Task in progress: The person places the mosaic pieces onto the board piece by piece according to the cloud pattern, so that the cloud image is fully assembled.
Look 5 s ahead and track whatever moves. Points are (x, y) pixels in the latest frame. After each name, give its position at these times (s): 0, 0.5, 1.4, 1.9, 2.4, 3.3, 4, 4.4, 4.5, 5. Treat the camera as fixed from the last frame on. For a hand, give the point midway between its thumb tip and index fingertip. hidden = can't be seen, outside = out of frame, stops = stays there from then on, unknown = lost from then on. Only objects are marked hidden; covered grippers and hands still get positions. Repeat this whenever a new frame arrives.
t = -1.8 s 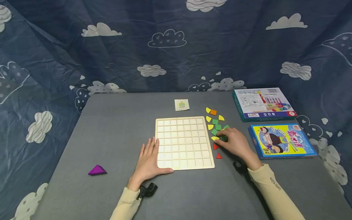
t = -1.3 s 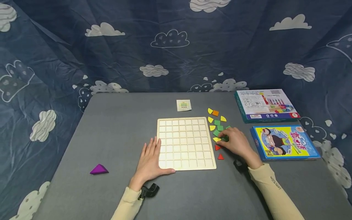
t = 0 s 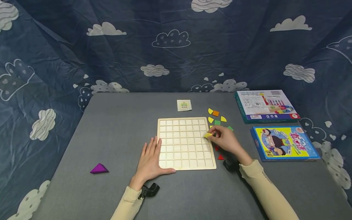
yellow quarter-circle tile: (208, 135) (190, 129) (177, 128) stops
right hand: (213, 135) (195, 129) (182, 127) (182, 127) (182, 127) (216, 109) (220, 113) stops

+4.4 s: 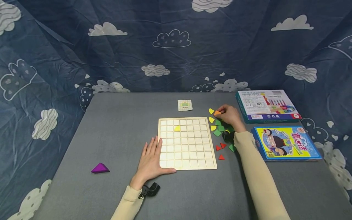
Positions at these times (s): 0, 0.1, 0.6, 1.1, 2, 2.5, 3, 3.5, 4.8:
orange square tile: (217, 113) (217, 113) (215, 113) (199, 120) (183, 127) stops
right hand: (222, 114) (222, 114) (220, 114) (203, 121) (188, 126) (189, 125) (189, 125) (189, 126) (228, 117)

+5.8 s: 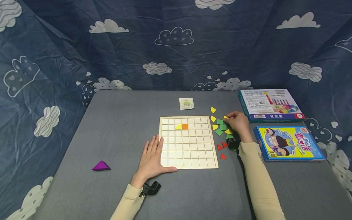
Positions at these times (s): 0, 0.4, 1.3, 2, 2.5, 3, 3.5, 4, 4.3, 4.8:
yellow quarter-circle tile: (226, 117) (226, 118) (217, 119) (193, 125) (191, 127) stops
right hand: (231, 119) (231, 119) (222, 120) (198, 125) (196, 125) (197, 125) (198, 126) (206, 123) (214, 116) (218, 110)

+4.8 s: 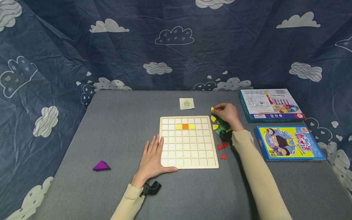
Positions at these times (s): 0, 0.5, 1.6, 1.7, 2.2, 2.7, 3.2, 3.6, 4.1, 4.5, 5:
yellow quarter-circle tile: (213, 109) (213, 109) (212, 109) (212, 108) (198, 115) (179, 127) (174, 132) stops
right hand: (218, 110) (218, 110) (217, 109) (215, 108) (201, 115) (185, 126) (179, 130) stops

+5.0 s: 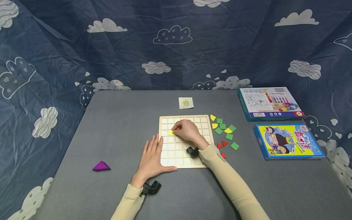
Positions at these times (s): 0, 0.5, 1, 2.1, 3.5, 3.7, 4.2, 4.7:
green square tile: (219, 130) (219, 130) hidden (218, 130) (211, 127) (202, 127) (181, 130) (178, 132)
right hand: (178, 131) (183, 128) (208, 122) (223, 130) (214, 128) (206, 128) (188, 129) (184, 130)

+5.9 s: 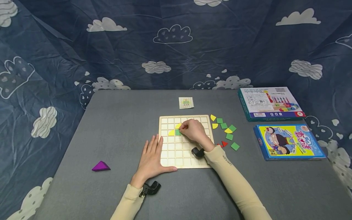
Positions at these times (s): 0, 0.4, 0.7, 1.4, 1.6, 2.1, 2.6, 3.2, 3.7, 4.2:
green square tile: (219, 120) (219, 120) (219, 120) (219, 120) (219, 120) (219, 120) (220, 120) (219, 120) (206, 123) (190, 129)
right hand: (185, 130) (187, 130) (198, 124) (222, 117) (224, 118) (224, 120) (224, 120) (224, 119) (211, 124) (196, 128)

